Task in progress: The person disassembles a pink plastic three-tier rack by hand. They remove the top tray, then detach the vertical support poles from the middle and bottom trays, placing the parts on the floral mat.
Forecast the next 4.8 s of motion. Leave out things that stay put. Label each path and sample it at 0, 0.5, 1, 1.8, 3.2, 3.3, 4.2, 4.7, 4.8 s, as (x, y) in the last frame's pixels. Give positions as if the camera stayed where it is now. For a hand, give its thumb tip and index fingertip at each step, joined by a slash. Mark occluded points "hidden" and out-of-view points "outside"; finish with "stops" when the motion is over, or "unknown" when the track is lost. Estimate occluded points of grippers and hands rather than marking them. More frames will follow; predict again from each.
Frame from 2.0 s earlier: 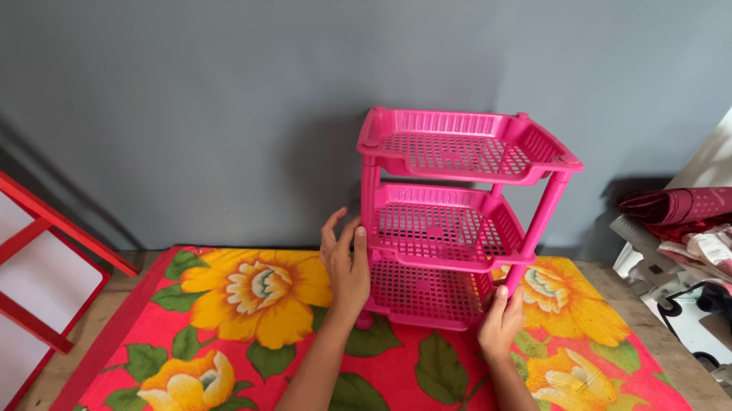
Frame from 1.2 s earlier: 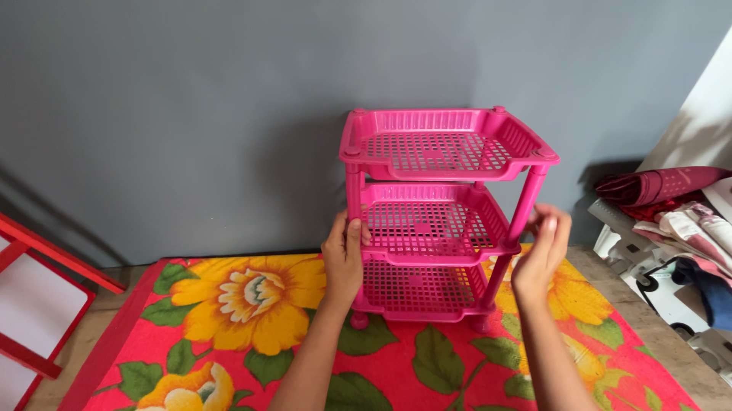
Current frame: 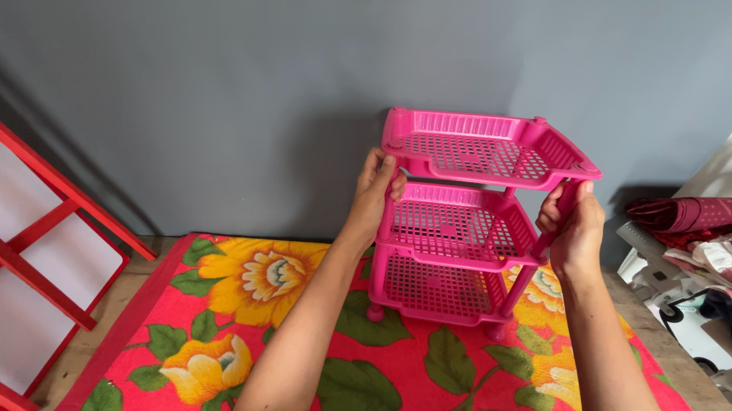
pink plastic tiered rack: (452, 242) (455, 243) (456, 244) (469, 228) (470, 243) (469, 243) (467, 244) (468, 239) (471, 239)
pink perforated plastic tray: (483, 152) (484, 151) (483, 147) (519, 134) (486, 141) (486, 141) (487, 138) (489, 136) (494, 138)
pink support pole: (388, 203) (390, 198) (388, 199) (403, 136) (413, 155) (412, 155) (397, 167) (394, 161) (401, 149)
pink support pole: (509, 193) (515, 192) (517, 189) hidden (548, 218) (548, 217) (461, 221) (440, 214) (422, 207)
pink support pole: (557, 217) (558, 217) (561, 214) (546, 229) (429, 208) (430, 208) hidden hidden hidden
left hand: (392, 156)/(395, 166) (388, 154)/(395, 166) (384, 158)/(397, 165) (448, 190)/(426, 164) (433, 182)/(442, 185) (435, 182)/(444, 184) (466, 182)/(442, 163) (449, 179)/(432, 159) (429, 173)/(419, 157)
right hand: (595, 181)/(559, 197) (593, 177)/(560, 197) (593, 171)/(569, 179) (592, 197)/(577, 204) (579, 172)/(561, 182) (582, 171)/(562, 181) (481, 192)/(479, 195) (604, 159)/(590, 151) (615, 162)/(593, 157)

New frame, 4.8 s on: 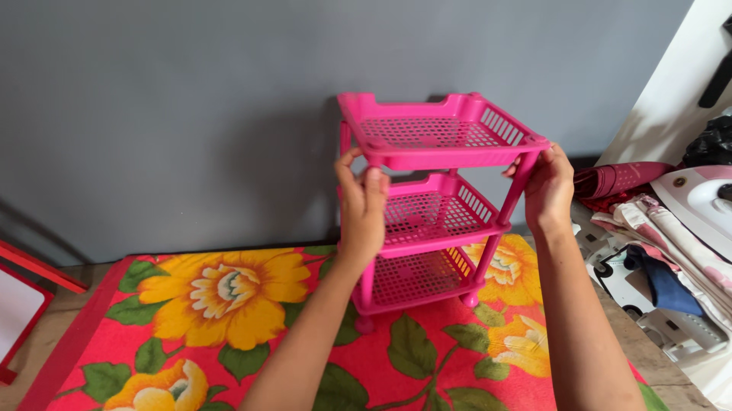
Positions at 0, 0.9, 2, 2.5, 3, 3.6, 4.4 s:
pink perforated plastic tray: (437, 131) (439, 131) (625, 231) (537, 278) stops
pink support pole: (517, 188) (522, 196) (531, 195) (527, 199) (524, 202) (520, 204) (516, 201)
pink support pole: (345, 146) hidden (484, 145) (481, 147) (478, 149) (474, 150) (470, 151)
pink support pole: (373, 205) (361, 201) (359, 200) (354, 201) (358, 205) stops
left hand: (375, 170)/(365, 154) (361, 163)/(366, 158) (470, 248)/(471, 237) (468, 251)/(467, 240) stops
right hand: (549, 149)/(529, 144) (548, 142)/(530, 139) (662, 292)/(699, 292) (574, 310)/(572, 337) (510, 188)/(513, 184) (498, 181)/(509, 205) (496, 181)/(502, 204)

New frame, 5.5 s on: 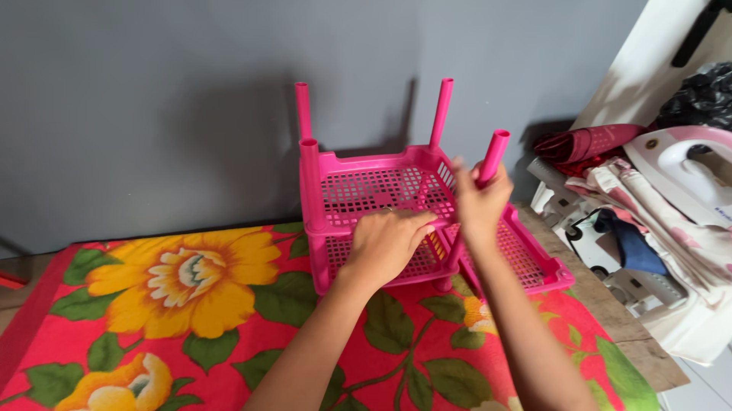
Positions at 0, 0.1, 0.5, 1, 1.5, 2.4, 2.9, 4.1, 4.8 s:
pink plastic tiered rack: (381, 217) (382, 217) (383, 217) (387, 218) (389, 220) (368, 244) stops
pink support pole: (487, 171) (485, 166) (491, 170) (510, 201) (490, 262) (477, 268) stops
pink support pole: (440, 113) (438, 113) (444, 114) (444, 116) (447, 115) (454, 139) stops
pink support pole: (313, 185) (314, 183) (315, 184) (317, 186) (319, 185) (269, 181) (274, 183) stops
left hand: (433, 227)/(430, 218) (433, 228)/(430, 217) (436, 227)/(432, 217) (436, 229)/(434, 219) (437, 231)/(437, 218) (412, 230)/(392, 218) (409, 228)/(386, 229) stops
right hand: (458, 157)/(474, 177) (468, 145)/(478, 178) (454, 158)/(474, 176) (510, 188)/(501, 199) (483, 242)/(496, 243) (448, 134)/(445, 134) (438, 125)/(448, 150) (449, 114)/(465, 149) (445, 109)/(456, 149)

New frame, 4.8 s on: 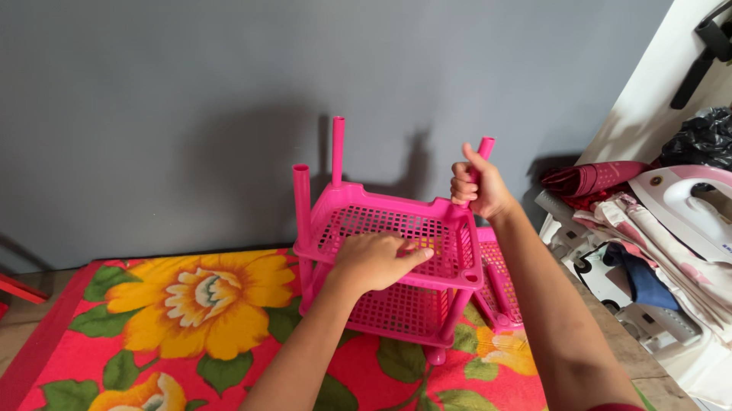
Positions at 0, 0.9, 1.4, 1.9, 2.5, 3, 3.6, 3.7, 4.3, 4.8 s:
pink support pole: (476, 171) (479, 171) (470, 169) (478, 167) (506, 247) hidden hidden hidden hidden hidden
pink support pole: (337, 151) (342, 149) (336, 147) (339, 146) (333, 151) (335, 154) (328, 150) (331, 149) (318, 145) (320, 145)
left hand: (430, 253)/(402, 252) (430, 255)/(404, 252) (428, 254)/(401, 251) (429, 254)/(403, 251) (427, 255)/(402, 252) (427, 251)/(411, 246) (316, 278)/(285, 263) (319, 276)/(319, 270) (324, 272)/(330, 278) (325, 275)/(332, 278)
right hand: (464, 140)/(473, 177) (457, 162)/(472, 180) (458, 160)/(463, 174) (461, 150)/(471, 180) (491, 249)/(491, 230) (487, 200)/(492, 193) (279, 207)/(283, 213) (277, 205)/(294, 222) (276, 193)/(303, 215) (289, 189)/(311, 210)

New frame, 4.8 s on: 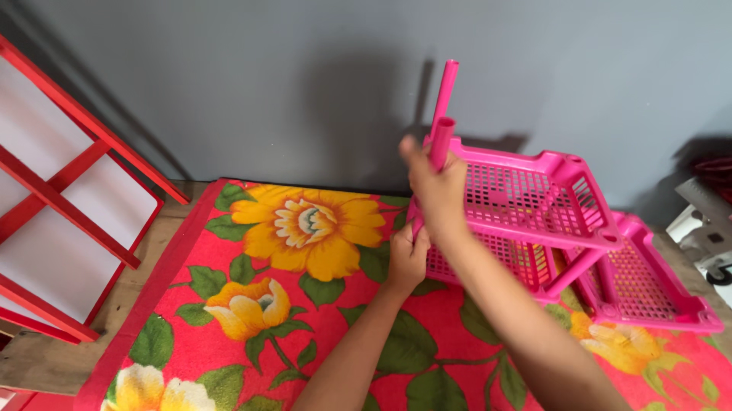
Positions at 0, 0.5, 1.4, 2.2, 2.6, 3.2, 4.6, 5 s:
pink support pole: (437, 156) (435, 155) (425, 162) (619, 221) hidden hidden hidden hidden
pink support pole: (445, 95) (443, 94) (439, 96) (445, 98) (445, 100) (438, 101) (438, 100) (515, 63)
right hand: (414, 137)/(429, 161) (405, 145)/(427, 168) (390, 175)/(417, 176) (620, 213)/(617, 218) (594, 231)/(610, 234) (426, 100)/(430, 102) (433, 96)/(442, 95) (516, 65)/(512, 57)

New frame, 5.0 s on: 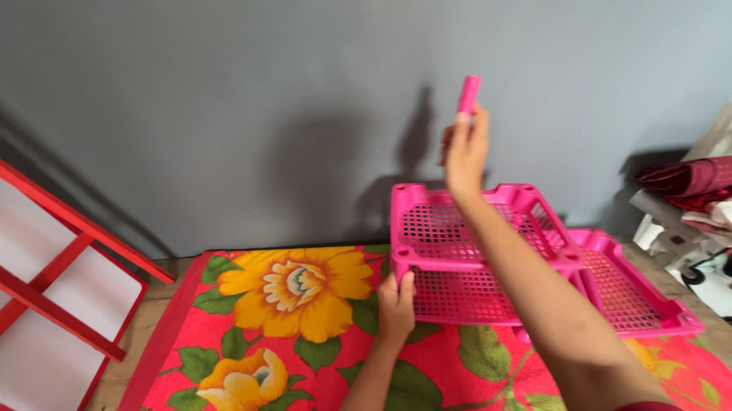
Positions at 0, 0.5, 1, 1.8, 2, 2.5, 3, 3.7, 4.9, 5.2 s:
pink plastic tiered rack: (478, 252) (471, 251) (481, 256) (474, 257) (472, 254) (460, 244) (426, 236) (437, 247) stops
pink support pole: (463, 114) (596, 235) hidden hidden hidden hidden hidden hidden hidden hidden
left hand: (409, 273)/(411, 286) (402, 270)/(407, 284) (402, 262)/(410, 260) (394, 251)/(403, 259) (389, 255)/(401, 257) (477, 278)/(454, 264) (411, 256)/(409, 252) (393, 251)/(394, 247) (383, 252)/(378, 248) (382, 252)/(377, 247)
right hand: (463, 117)/(459, 110) (600, 236)/(597, 243) (584, 268)/(583, 258) (567, 258)/(558, 262) (577, 257)/(558, 255) (521, 285)/(500, 269) (514, 224)/(497, 222) (513, 230)/(502, 234) (514, 213)/(510, 215) (516, 216)/(507, 220)

